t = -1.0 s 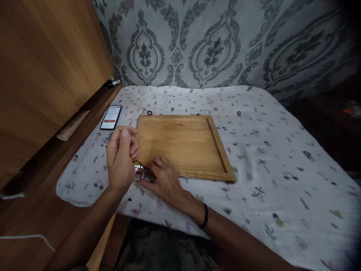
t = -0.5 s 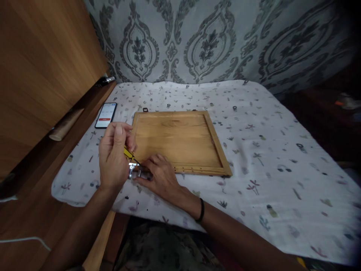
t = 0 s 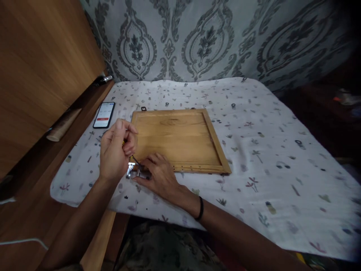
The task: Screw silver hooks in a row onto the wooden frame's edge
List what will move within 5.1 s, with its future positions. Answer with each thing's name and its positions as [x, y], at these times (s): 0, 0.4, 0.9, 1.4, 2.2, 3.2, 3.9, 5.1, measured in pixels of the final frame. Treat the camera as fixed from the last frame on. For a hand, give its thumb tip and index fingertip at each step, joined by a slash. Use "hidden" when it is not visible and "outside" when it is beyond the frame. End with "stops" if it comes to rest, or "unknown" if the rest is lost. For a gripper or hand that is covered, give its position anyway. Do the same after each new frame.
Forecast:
left hand: [123, 115]/[134, 133] [126, 120]/[137, 137] [124, 120]/[133, 136] [136, 120]/[140, 138] [147, 124]/[147, 140] [134, 119]/[138, 134] [135, 118]/[141, 136] [135, 118]/[145, 139]

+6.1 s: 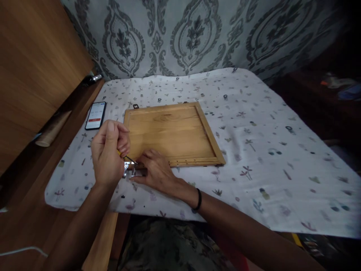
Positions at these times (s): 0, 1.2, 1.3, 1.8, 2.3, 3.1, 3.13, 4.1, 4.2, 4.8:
yellow and black screwdriver: [121, 154] [124, 160] [124, 160] [125, 160] [126, 159] hidden hidden [130, 161] stops
left hand: [116, 116]/[127, 134] [115, 120]/[125, 140] [116, 120]/[126, 141] [126, 132]/[138, 148] [124, 124]/[128, 136] [130, 130]/[136, 144] [129, 129]/[134, 143] [123, 124]/[131, 139] [127, 126]/[133, 142] [129, 127]/[132, 142]

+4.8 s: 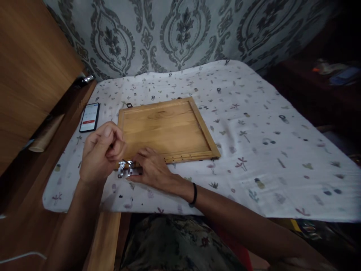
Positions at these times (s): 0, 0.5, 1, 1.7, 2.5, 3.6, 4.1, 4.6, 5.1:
yellow and black screwdriver: [120, 160] [119, 158] [116, 159] [118, 160] hidden [123, 157] [115, 150] [114, 155] [113, 160]
left hand: [115, 126]/[122, 141] [110, 127]/[117, 143] [97, 125]/[107, 142] [107, 128]/[114, 144] [117, 136]/[124, 139] [112, 123]/[120, 135] [111, 117]/[118, 129] [125, 128]/[134, 140] [89, 119]/[104, 138]

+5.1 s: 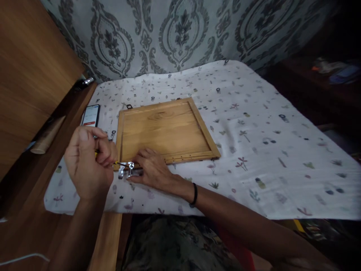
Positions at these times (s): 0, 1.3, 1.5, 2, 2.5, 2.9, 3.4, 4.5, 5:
left hand: [89, 121]/[104, 139] [120, 130]/[128, 138] [118, 131]/[123, 136] [108, 127]/[116, 139] [104, 124]/[112, 137] [106, 121]/[114, 134] [111, 125]/[120, 140] [100, 130]/[111, 143] [104, 129]/[114, 144]

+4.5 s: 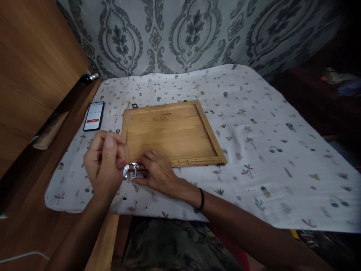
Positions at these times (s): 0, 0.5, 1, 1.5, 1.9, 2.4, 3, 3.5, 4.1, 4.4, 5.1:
yellow and black screwdriver: hidden hidden [132, 160] [131, 156] [126, 156] [129, 159] [130, 165] [131, 165] [132, 161] [129, 161] [119, 159]
left hand: [113, 132]/[122, 146] [116, 131]/[125, 147] [133, 133]/[136, 142] [122, 121]/[129, 138] [120, 119]/[124, 133] [121, 122]/[125, 138] [122, 132]/[125, 147] [123, 133]/[126, 148] [131, 131]/[133, 143] [122, 125]/[126, 138] [113, 130]/[117, 147]

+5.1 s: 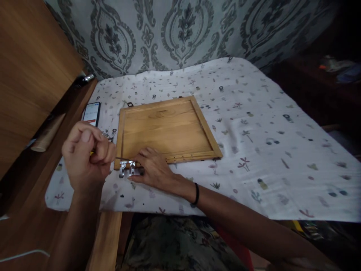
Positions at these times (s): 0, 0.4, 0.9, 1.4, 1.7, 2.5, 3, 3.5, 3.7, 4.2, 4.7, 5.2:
yellow and black screwdriver: [107, 156] [120, 159] [120, 159] [124, 158] [114, 153] [122, 162] [123, 163] [122, 163] [122, 163] [123, 164] [124, 165] hidden
left hand: [99, 128]/[105, 144] [110, 127]/[115, 142] [110, 127]/[114, 141] [120, 133]/[124, 144] [99, 119]/[113, 133] [113, 131]/[119, 147] [114, 133]/[120, 147] [116, 136]/[122, 150] [110, 135]/[117, 150] [113, 135]/[120, 149] [114, 136]/[120, 151] [126, 137]/[132, 146]

